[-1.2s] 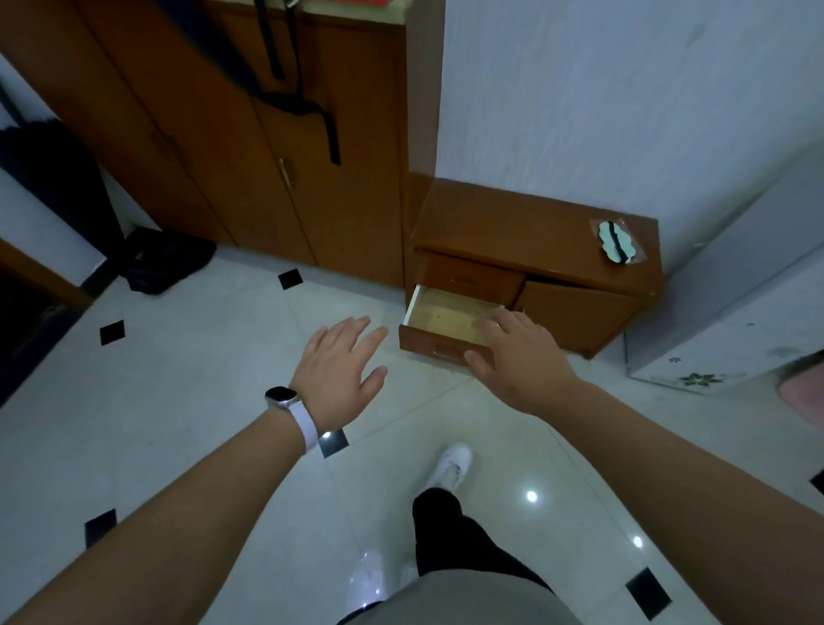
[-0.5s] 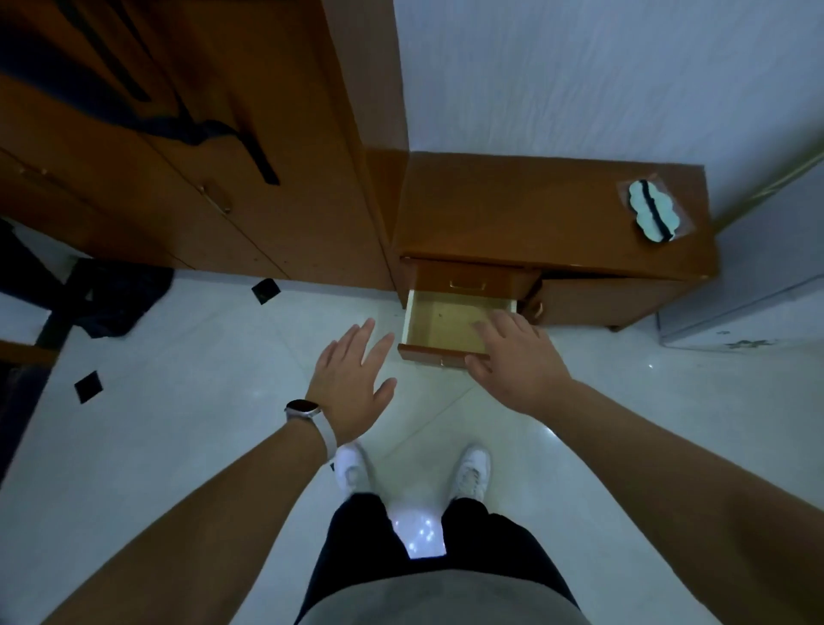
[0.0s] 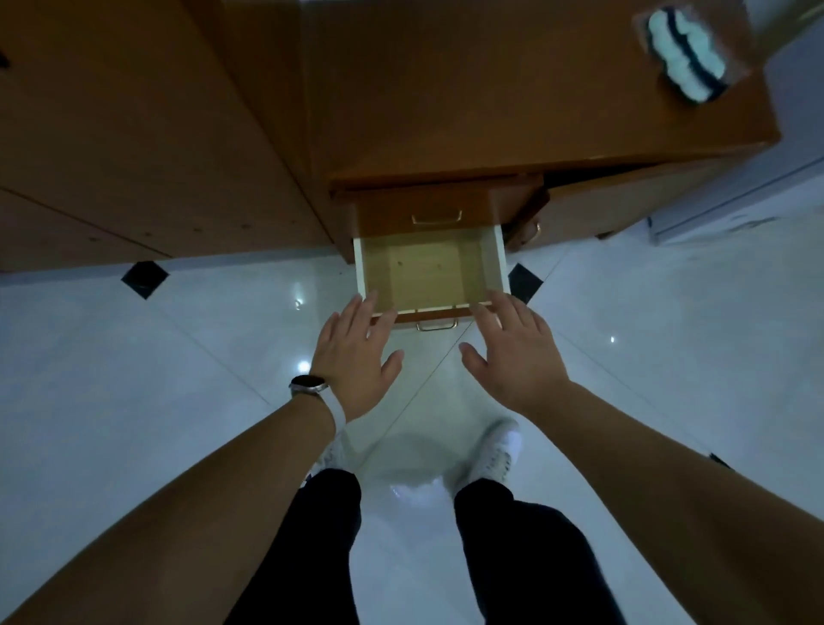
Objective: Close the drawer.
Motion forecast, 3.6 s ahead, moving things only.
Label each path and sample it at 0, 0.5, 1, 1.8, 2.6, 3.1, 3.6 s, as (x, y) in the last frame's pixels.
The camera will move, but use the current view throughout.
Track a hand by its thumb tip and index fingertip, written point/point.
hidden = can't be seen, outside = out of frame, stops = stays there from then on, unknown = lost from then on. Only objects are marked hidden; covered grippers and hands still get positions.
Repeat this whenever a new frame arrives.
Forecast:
wooden drawer with metal handle: (431, 283) (430, 291) (430, 280) (430, 261) (427, 241) (428, 245) (429, 249)
left hand: (398, 351)/(389, 308) (411, 330)/(399, 300) (405, 307)/(394, 282) (398, 267)/(383, 235) (391, 240)/(386, 218) (390, 242)/(385, 218) (405, 259)/(401, 233)
right hand: (464, 342)/(476, 306) (447, 319)/(458, 294) (443, 297)/(452, 268) (451, 259)/(476, 222) (456, 235)/(481, 210) (462, 237)/(479, 210) (453, 249)/(459, 228)

